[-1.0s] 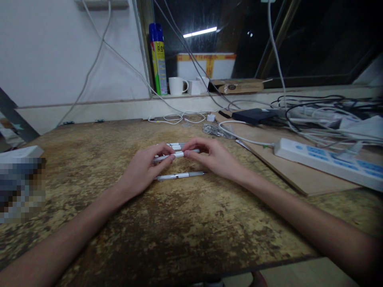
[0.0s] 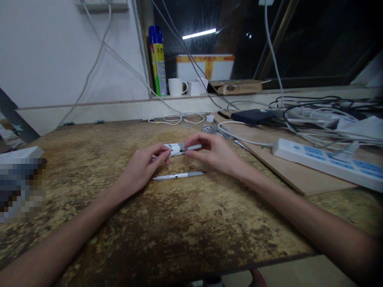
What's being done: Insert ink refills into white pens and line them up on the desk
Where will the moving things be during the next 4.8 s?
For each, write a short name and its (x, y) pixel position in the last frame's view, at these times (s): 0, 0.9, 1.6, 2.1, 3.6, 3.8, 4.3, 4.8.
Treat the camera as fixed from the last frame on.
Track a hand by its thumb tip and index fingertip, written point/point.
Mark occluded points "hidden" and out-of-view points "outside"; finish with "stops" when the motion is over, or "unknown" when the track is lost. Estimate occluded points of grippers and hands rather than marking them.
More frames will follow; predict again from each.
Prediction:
white pen: (168, 154) (158, 149) (160, 150) (148, 149) stops
gray pen grip section: (193, 147) (202, 135) hidden hidden hidden hidden hidden hidden
left hand: (171, 153)/(172, 161) (164, 149)/(164, 148) (167, 152)/(167, 150) (154, 150)/(153, 148) stops
right hand: (186, 154)/(185, 149) (196, 139)/(195, 137) (190, 142)/(191, 151) (194, 139)/(195, 146) (197, 138)/(197, 144) (197, 137)/(196, 143) (198, 134)/(197, 144) (199, 133)/(199, 145)

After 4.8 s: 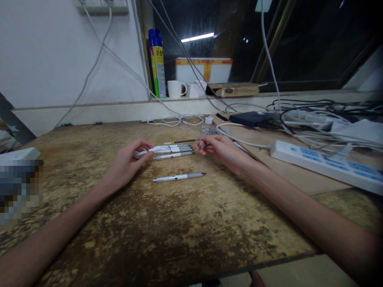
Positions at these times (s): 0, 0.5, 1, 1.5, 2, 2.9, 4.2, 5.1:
white pen: (147, 151) (148, 151) (148, 151) (148, 151) (147, 151) (148, 151) (150, 152) (155, 157)
ink refill: (181, 141) (182, 139) (181, 142) (180, 140) (179, 140) (178, 142) (181, 144) (176, 151)
gray pen grip section: hidden hidden hidden hidden hidden hidden (204, 141) (193, 148)
left hand: (155, 152)/(154, 150) (155, 152)/(154, 150) (155, 152)/(154, 150) (155, 153)/(154, 151) (155, 152)/(154, 150) (155, 152)/(154, 151) (156, 153)/(156, 151) (162, 159)/(162, 155)
right hand: (198, 135)/(199, 147) (199, 134)/(200, 147) (199, 135)/(199, 146) (198, 137)/(196, 144) (196, 139)/(196, 145) (196, 141)/(195, 145) (196, 143)/(195, 141) (184, 151)/(183, 152)

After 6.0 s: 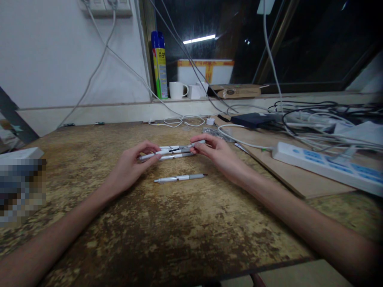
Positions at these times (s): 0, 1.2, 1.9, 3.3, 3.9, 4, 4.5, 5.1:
white pen: (153, 155) (155, 156) (166, 159) (167, 160) (167, 160) (168, 160) (165, 153) (184, 136)
gray pen grip section: (198, 143) (194, 145) (187, 156) (186, 156) (186, 157) (187, 157) (182, 158) (180, 152)
left hand: (162, 156)/(161, 153) (164, 157)/(163, 154) (169, 163)/(170, 161) (169, 163)/(168, 161) (169, 164)/(169, 161) (169, 163)/(169, 160) (170, 154)/(163, 147) (174, 135)/(176, 136)
right hand: (194, 144)/(191, 142) (187, 150)/(186, 147) (181, 156)/(179, 154) (184, 154)/(178, 154) (183, 154)/(178, 156) (183, 155)/(177, 154) (181, 156)/(175, 156) (188, 113)/(185, 121)

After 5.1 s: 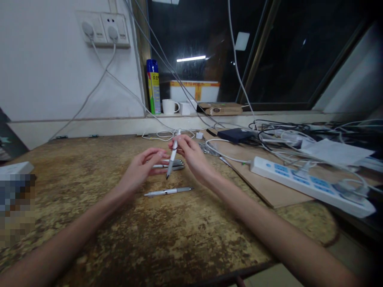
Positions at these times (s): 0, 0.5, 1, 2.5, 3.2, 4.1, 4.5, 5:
white pen: (173, 155) (192, 156) (191, 159) (192, 156) (192, 155) (194, 153) (190, 151) (159, 170)
gray pen grip section: (169, 169) (186, 169) (184, 170) (184, 168) (184, 168) (185, 165) (188, 166) hidden
left hand: (165, 153)/(167, 154) (147, 158)/(150, 162) (147, 160)/(150, 164) (148, 164)/(151, 167) (148, 164)/(151, 167) (148, 164)/(152, 167) (149, 164)/(153, 167) (160, 174)/(161, 166)
right hand: (176, 136)/(174, 142) (202, 132)/(199, 145) (204, 132)/(203, 150) (204, 134)/(197, 140) (203, 133)/(195, 139) (205, 133)/(197, 138) (193, 139)/(191, 140) (165, 173)/(163, 172)

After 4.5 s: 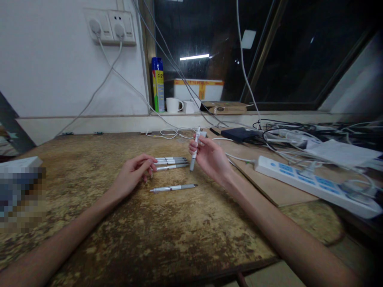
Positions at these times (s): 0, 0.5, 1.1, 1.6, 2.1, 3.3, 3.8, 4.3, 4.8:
white pen: (195, 149) (164, 167) (168, 183) (169, 186) (173, 185) stops
gray pen grip section: (193, 163) hidden hidden hidden (189, 183) stops
white pen: (171, 167) (171, 167) (171, 167) (171, 167) (171, 167) (171, 167) (170, 165) (174, 156) (175, 161)
left hand: (154, 161)/(157, 164) (165, 171)/(166, 163) (159, 185)/(159, 186) (157, 191)/(159, 187) (161, 186)/(160, 186) (156, 174)/(158, 170) (165, 171)/(167, 167) (173, 159)/(171, 160) (169, 166)/(170, 166)
right hand: (198, 137)/(197, 137) (170, 169)/(168, 169) (179, 185)/(180, 185) (180, 184)/(180, 186) (184, 171)/(183, 173) (187, 168)/(185, 168) (183, 166)/(182, 166) (182, 159)/(182, 163) (186, 165)/(182, 169)

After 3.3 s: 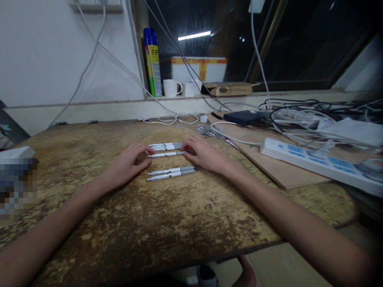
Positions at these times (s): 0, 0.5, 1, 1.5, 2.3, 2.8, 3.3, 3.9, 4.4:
white pen: (168, 154) (167, 151) (172, 141) (172, 146) (170, 150) stops
left hand: (153, 160)/(155, 156) (161, 156)/(164, 153) (170, 142)/(168, 145) (166, 150)/(167, 151) (167, 153)/(168, 152) (166, 152)/(167, 155) stops
right hand: (185, 153)/(183, 154) (182, 151)/(180, 152) (180, 144)/(180, 147) (185, 150)/(180, 153) (177, 151)/(176, 153) (176, 153)/(175, 152) (177, 152)/(174, 149) (175, 150)/(174, 150) (176, 149)/(174, 151)

